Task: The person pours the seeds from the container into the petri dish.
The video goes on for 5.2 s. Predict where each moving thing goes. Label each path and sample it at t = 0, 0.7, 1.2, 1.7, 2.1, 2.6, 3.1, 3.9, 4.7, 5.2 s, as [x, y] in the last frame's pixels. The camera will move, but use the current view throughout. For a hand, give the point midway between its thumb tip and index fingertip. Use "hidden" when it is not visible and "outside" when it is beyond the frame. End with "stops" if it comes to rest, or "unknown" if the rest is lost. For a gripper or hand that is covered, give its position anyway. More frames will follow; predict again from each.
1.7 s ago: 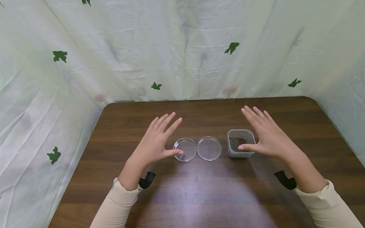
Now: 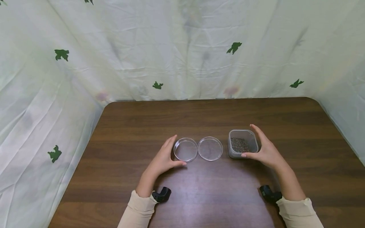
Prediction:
square plastic seed container: [243, 144] [243, 143] [243, 143] [244, 141] [244, 138] [238, 134] [231, 131] [219, 130] [209, 132] [205, 134]
right hand: [241, 139] [241, 141] [241, 142] [243, 139] [242, 137] [236, 133] [229, 131] [216, 130] [205, 133] [202, 134]

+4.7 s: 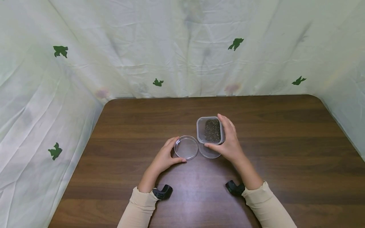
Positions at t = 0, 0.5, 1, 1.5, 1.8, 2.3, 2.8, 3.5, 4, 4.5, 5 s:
square plastic seed container: [210, 130] [206, 132] [204, 132] [203, 133] [201, 132] [199, 132] [198, 132] stops
right hand: [206, 131] [202, 132] [199, 133] [197, 134] [195, 134] [192, 134] [191, 135] unknown

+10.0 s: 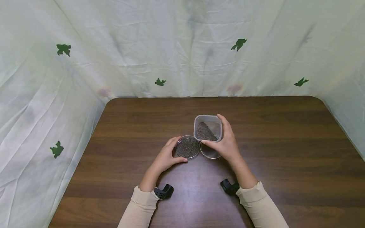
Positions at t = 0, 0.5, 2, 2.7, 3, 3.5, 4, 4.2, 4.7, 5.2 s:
square plastic seed container: [208, 129] [216, 126] [242, 126] [245, 128] stops
right hand: [205, 128] [213, 127] [240, 125] [243, 126] [243, 126] [245, 126] [248, 124] [247, 123] [237, 127] [222, 135]

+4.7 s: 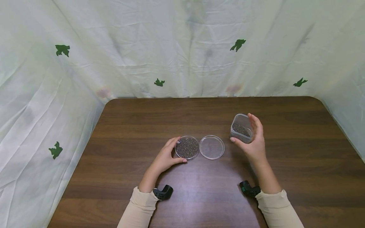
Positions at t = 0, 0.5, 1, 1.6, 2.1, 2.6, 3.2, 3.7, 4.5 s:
right hand: [236, 128] [221, 135] [211, 142] [210, 146] [210, 147] [210, 147] [210, 146] [209, 145] [205, 143]

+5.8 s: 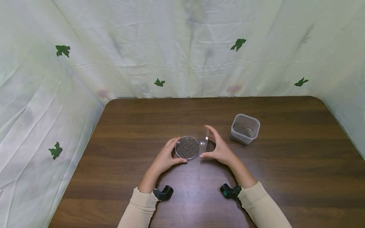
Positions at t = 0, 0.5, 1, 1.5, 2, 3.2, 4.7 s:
clear petri dish lid: [204, 142] [203, 142] [201, 142] [196, 143] [193, 145] [188, 146] [187, 147]
right hand: [198, 140] [197, 139] [195, 140] [190, 142] [189, 144] [185, 145] [184, 147]

